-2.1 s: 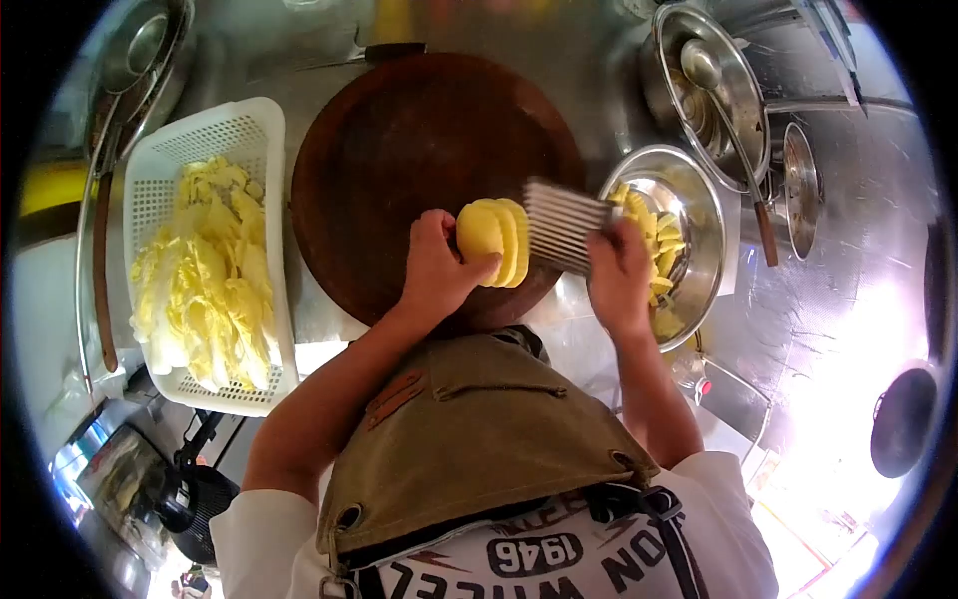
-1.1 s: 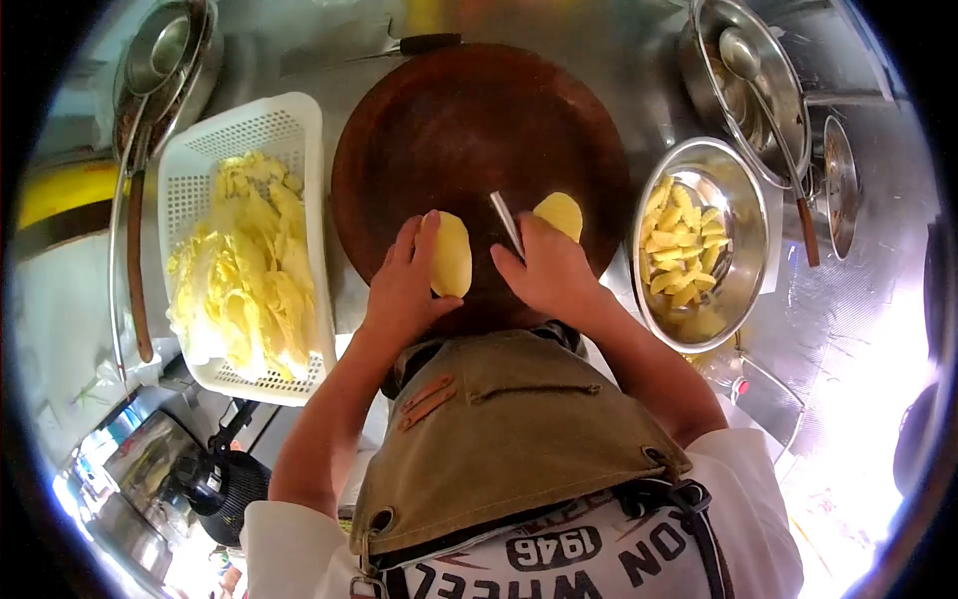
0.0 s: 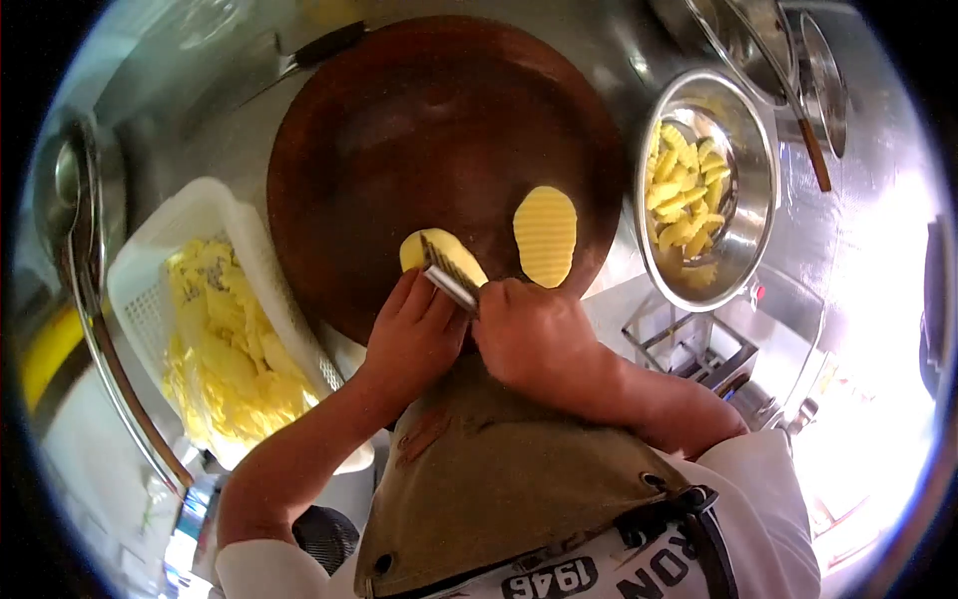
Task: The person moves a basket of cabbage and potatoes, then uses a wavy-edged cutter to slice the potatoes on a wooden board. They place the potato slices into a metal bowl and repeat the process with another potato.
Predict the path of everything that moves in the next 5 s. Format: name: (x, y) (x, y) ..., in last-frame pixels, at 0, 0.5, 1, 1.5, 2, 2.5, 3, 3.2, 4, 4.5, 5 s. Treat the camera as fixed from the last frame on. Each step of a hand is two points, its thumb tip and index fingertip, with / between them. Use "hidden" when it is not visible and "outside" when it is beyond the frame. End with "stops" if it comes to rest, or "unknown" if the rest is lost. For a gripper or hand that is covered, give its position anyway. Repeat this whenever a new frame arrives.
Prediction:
wavy-edged metal cutter: (451, 282) (442, 276) (463, 259) (460, 259) (444, 276) (442, 263) (474, 257) (433, 293) (433, 266) (443, 280) (433, 290)
thick ridged potato slice: (440, 258) (444, 258) (433, 261) (431, 261) (446, 255) (436, 249) (438, 268) (430, 262) (426, 254) (416, 279) (406, 270)
left hand: (454, 317)/(459, 295) (448, 321)/(455, 300) (438, 313)/(444, 290) (441, 314)/(447, 287) (450, 318)/(451, 291) (453, 315)/(452, 297) (435, 320)/(437, 298) (436, 326)/(439, 306) (433, 322)/(439, 297) (416, 316)/(405, 309) (422, 289)/(406, 288)
right hand: (489, 323)/(500, 309) (484, 324)/(494, 315) (496, 293)/(504, 282) (491, 291)/(501, 282) (485, 324)/(496, 314) (479, 306)/(489, 294) (488, 294)/(515, 291) (463, 330)/(480, 324) (460, 297)/(475, 290) (454, 318)/(483, 307) (442, 325)/(466, 314)

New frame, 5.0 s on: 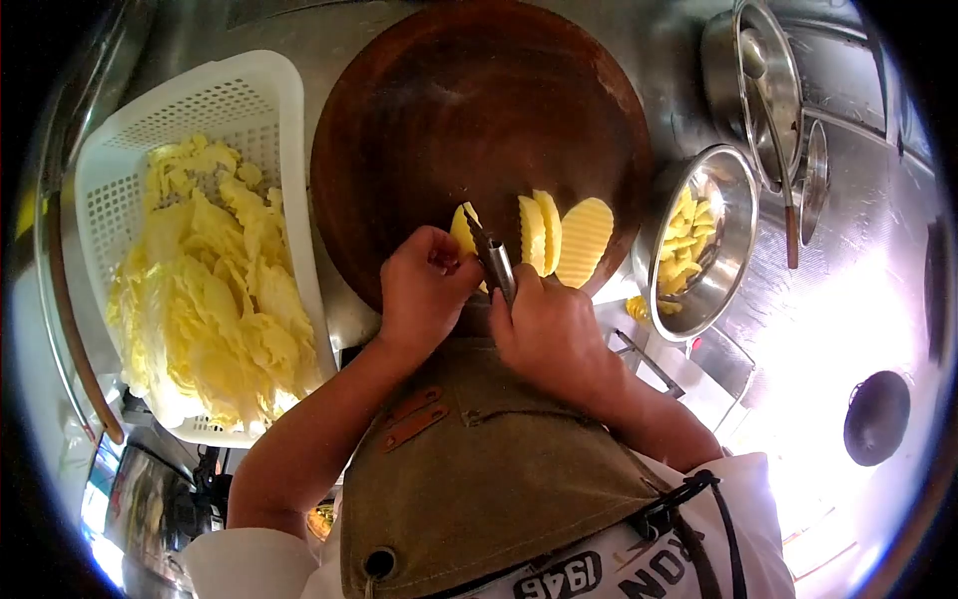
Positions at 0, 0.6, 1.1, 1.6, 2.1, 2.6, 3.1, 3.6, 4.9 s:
wavy-edged metal cutter: (494, 262) (494, 232) (641, 261) (665, 292) (713, 294) (732, 300) (634, 269) (549, 258) (559, 271)
thick ridged potato slice: (584, 241) (584, 241) (584, 241) (584, 241) (584, 241) (608, 237) (534, 264) (524, 238) (525, 247)
bunch of crinkle-cut potato strips: (540, 232) (538, 216) (523, 231) (517, 225) (615, 269) (709, 269) hidden hidden hidden
left hand: (473, 259)/(453, 254) (468, 261)/(450, 256) (543, 266)/(492, 202) (539, 274)/(544, 211) (655, 286)/(644, 220) (622, 258)/(632, 223) (515, 303)/(505, 277) (519, 298)/(535, 274) (515, 293)/(530, 271)
right hand: (497, 298)/(521, 293) (502, 261)/(520, 258) (644, 280)/(637, 262) (668, 307)/(663, 290) (712, 308)/(708, 289) (731, 309)/(726, 297) (637, 294)/(637, 288) (573, 301)/(581, 288) (570, 309)/(587, 305)

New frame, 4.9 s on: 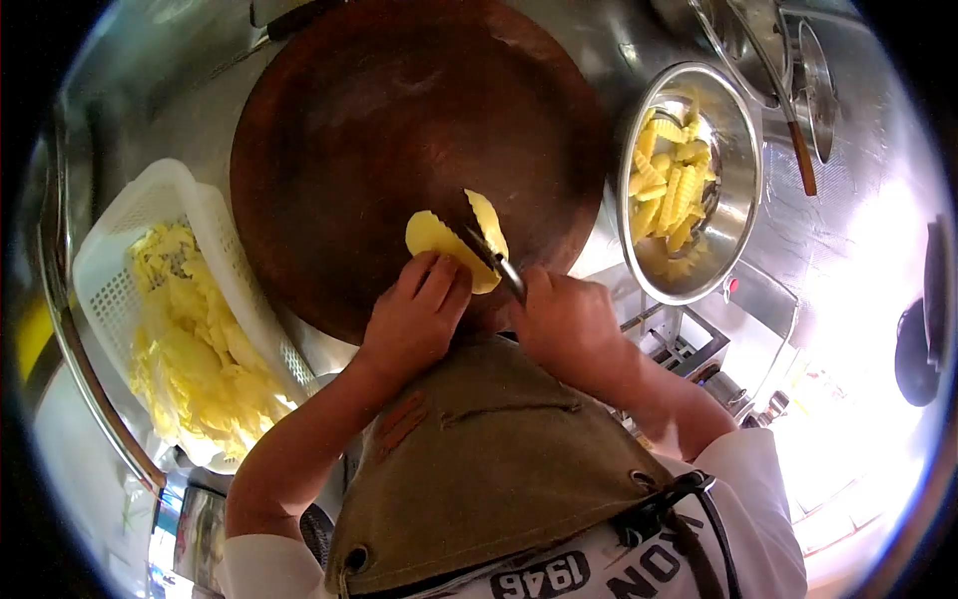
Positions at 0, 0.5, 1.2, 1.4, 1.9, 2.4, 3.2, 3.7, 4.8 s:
wavy-edged metal cutter: (497, 264) (510, 259) (520, 250) (453, 274) (443, 266) (459, 239) (436, 273) (582, 210) (722, 267)
thick ridged potato slice: (449, 249) (452, 248) (451, 252) (445, 242) (445, 245) (432, 247) (423, 245) hidden hidden
bunch of crinkle-cut potato strips: (486, 222) (483, 218) (512, 208) (512, 208) (512, 208) (512, 208) (512, 208) (512, 208) (690, 210)
left hand: (451, 299)/(461, 272) (453, 297)/(462, 274) (449, 298)/(457, 276) (448, 304)/(451, 287) (445, 307)/(451, 288) (447, 299)/(454, 275) (438, 306)/(440, 283) (444, 294)/(414, 253) (744, 243)/(728, 203)
right hand: (518, 303)/(538, 295) (525, 305)/(548, 296) (528, 288)/(553, 279) (489, 312)/(503, 300) (488, 311)/(496, 301) (494, 274)/(508, 266) (459, 303)/(477, 289) (579, 228)/(601, 224) (723, 275)/(714, 257)

